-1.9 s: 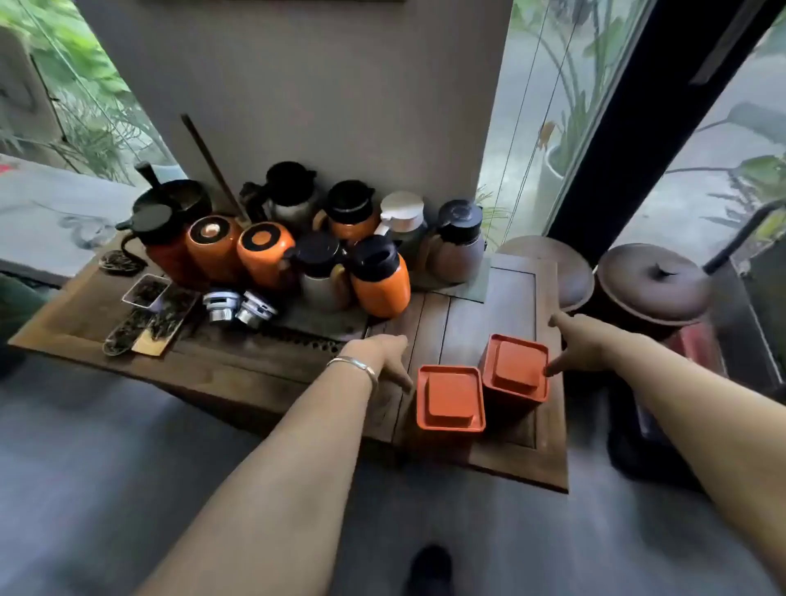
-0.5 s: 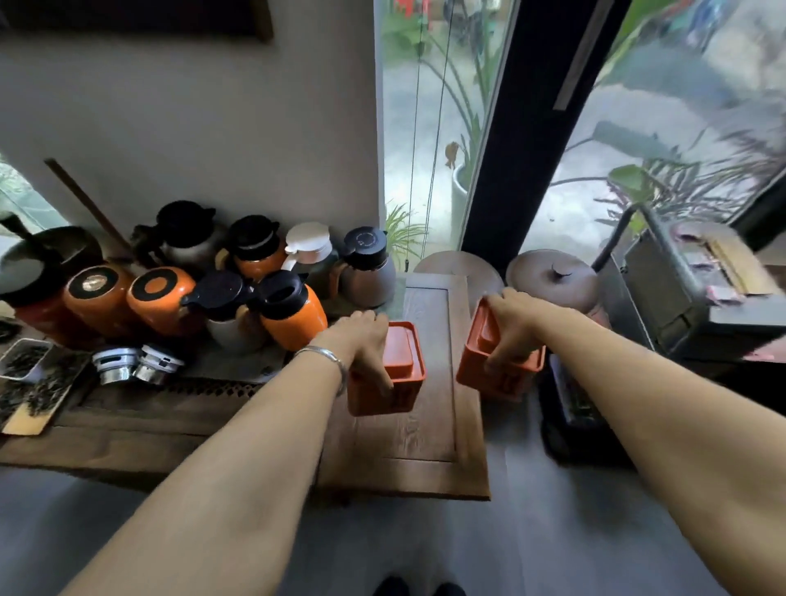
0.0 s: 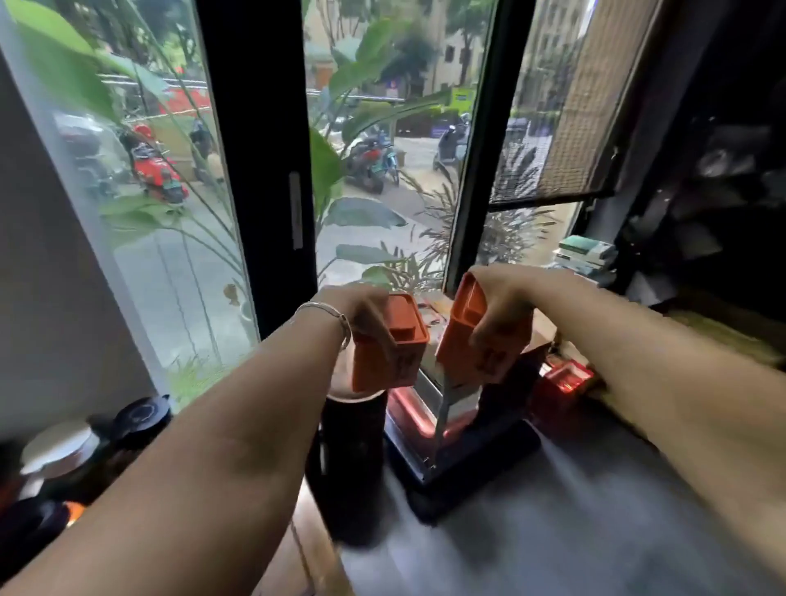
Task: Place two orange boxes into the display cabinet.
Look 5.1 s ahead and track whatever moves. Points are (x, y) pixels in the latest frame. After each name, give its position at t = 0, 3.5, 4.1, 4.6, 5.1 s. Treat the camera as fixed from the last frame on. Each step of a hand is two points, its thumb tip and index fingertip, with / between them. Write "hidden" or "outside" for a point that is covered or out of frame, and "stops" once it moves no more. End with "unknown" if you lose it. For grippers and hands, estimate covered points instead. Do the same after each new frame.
orange square tea box: (391, 347) hidden outside outside outside
orange square tea box: (484, 334) hidden hidden hidden outside

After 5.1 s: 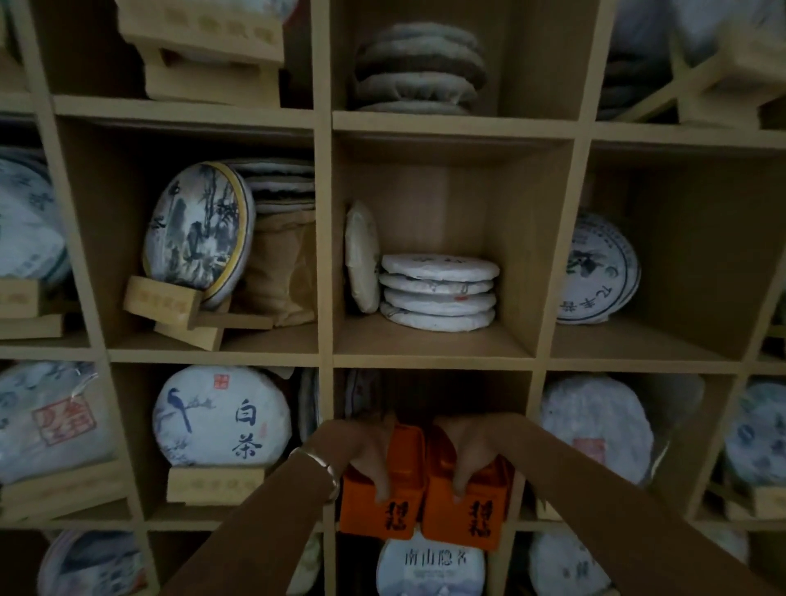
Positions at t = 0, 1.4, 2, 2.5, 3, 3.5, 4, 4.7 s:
orange square tea box: (383, 488) (386, 473) (387, 471) (387, 471) (388, 471) (387, 472) (383, 483) hidden
orange square tea box: (465, 494) (462, 474) (461, 473) (461, 472) (461, 472) (463, 472) (460, 481) hidden
left hand: (382, 507)/(397, 421) (379, 483)/(410, 421) (380, 476)/(415, 418) (388, 479)/(412, 411) (394, 473)/(409, 410) (389, 472)/(399, 404) (412, 460)/(436, 401) unknown
right hand: (457, 505)/(422, 447) (466, 475)/(439, 426) (466, 473)/(438, 425) (464, 474)/(440, 417) (464, 473)/(438, 415) (460, 474)/(440, 409) (493, 483)/(481, 443) unknown

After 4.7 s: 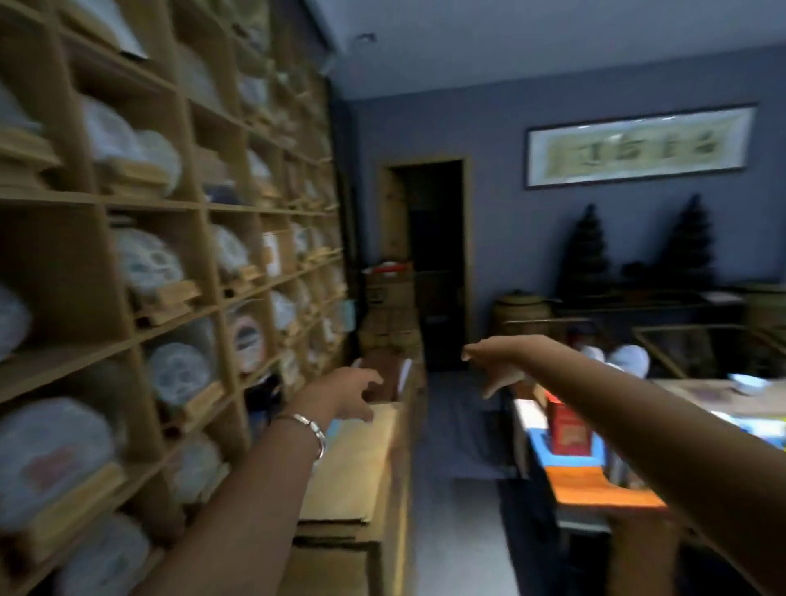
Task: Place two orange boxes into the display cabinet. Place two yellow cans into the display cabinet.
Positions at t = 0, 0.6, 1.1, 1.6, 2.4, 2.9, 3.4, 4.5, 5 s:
yellow tea can: hidden outside outside outside outside outside (781, 417) (556, 342) (411, 412)
yellow tea can: hidden outside outside outside outside outside outside (581, 329) (436, 377)
left hand: (370, 418)/(377, 382) (686, 422)/(689, 398) (730, 412)/(730, 394) (751, 376)/(756, 366) outside outside outside (566, 340)/(545, 316) (437, 399)/(393, 361)
right hand: (478, 392)/(467, 354) outside outside outside outside outside outside (591, 329)/(569, 305) (459, 375)/(416, 341)

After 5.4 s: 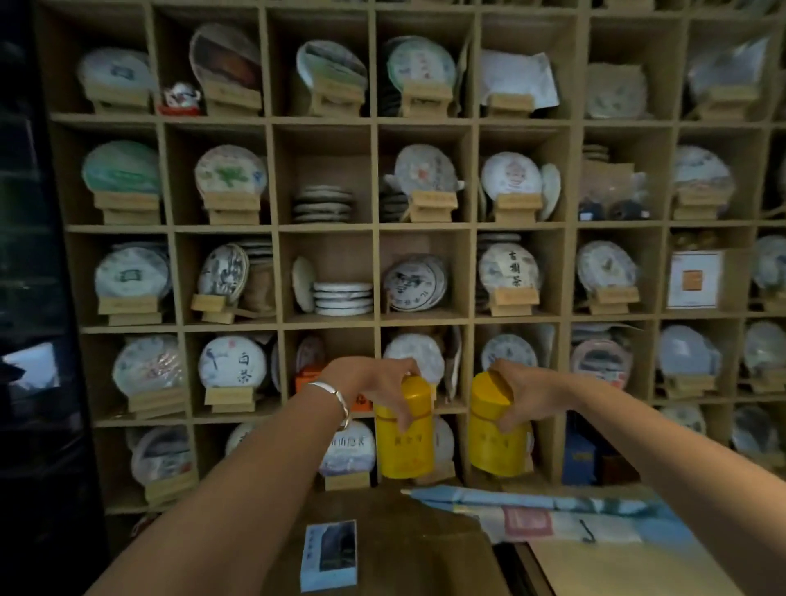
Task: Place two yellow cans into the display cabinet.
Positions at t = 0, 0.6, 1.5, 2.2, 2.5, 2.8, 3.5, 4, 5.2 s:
yellow tea can: (404, 428) (418, 310) (397, 297) (398, 296) (399, 296) (398, 296) (397, 297) (396, 297) hidden
yellow tea can: (497, 424) (465, 316) (427, 302) (425, 302) (425, 302) (424, 301) (425, 301) (424, 301) hidden
left hand: (409, 433)/(422, 378) (421, 312)/(427, 279) (393, 297)/(406, 272) (405, 296)/(407, 270) (403, 294)/(405, 277) (400, 293)/(404, 277) (399, 293)/(406, 273) (399, 294)/(406, 273) (665, 373)/(678, 365)
right hand: (493, 426)/(486, 370) (467, 311)/(456, 283) (428, 295)/(417, 274) (421, 293)/(415, 269) (426, 291)/(421, 269) (427, 293)/(419, 274) (426, 293)/(419, 275) (424, 293)/(419, 273) outside

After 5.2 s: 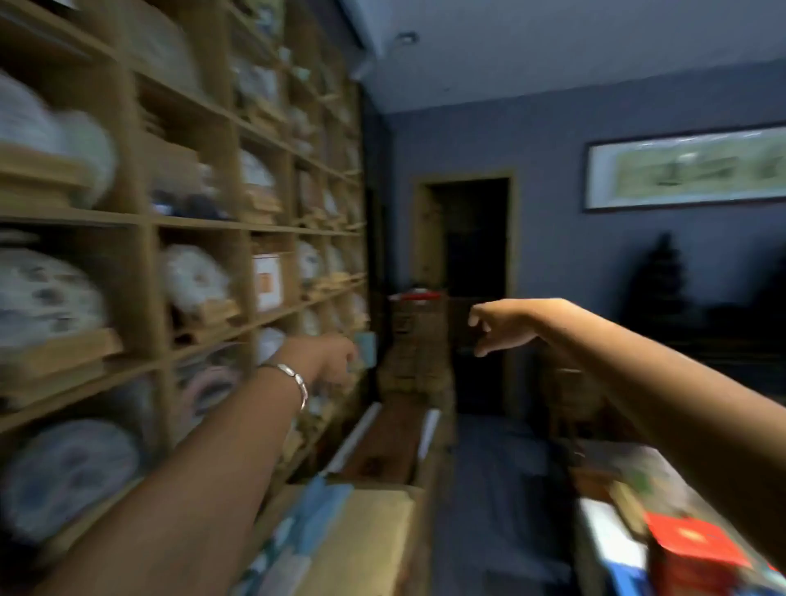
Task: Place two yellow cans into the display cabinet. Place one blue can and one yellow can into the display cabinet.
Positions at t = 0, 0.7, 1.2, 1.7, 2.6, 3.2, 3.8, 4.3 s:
yellow tea can: hidden outside outside outside outside outside outside (628, 439)
blue square tea can: hidden outside outside outside outside outside outside (597, 501)
left hand: (345, 388)/(346, 374) outside outside outside outside outside outside/(765, 407) (626, 478)/(572, 453)
right hand: (474, 354)/(477, 334) outside outside outside outside outside outside (637, 432)/(591, 387)

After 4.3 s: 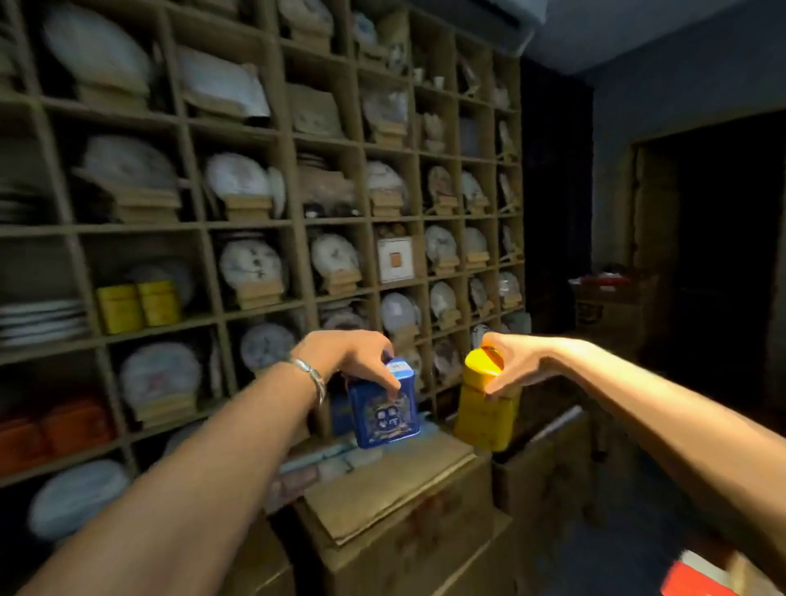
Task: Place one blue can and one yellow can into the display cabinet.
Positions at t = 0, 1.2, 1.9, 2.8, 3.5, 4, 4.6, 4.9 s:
yellow tea can: (488, 401) (208, 295) (193, 283) (198, 299) stops
blue square tea can: (383, 406) (149, 312) (152, 276) (153, 265) stops
left hand: (395, 395)/(388, 376) (159, 300)/(155, 283) (155, 266)/(160, 258) (156, 253)/(162, 245) (159, 258)/(158, 243) (159, 255)/(164, 245) (149, 285)/(137, 261) (151, 289)/(150, 273)
right hand: (484, 393)/(484, 355) (202, 293)/(190, 269) (190, 280)/(176, 261) (197, 292)/(185, 279) (172, 287)/(165, 263) (158, 270)/(158, 257) (159, 270)/(167, 255) (162, 283)/(166, 263)

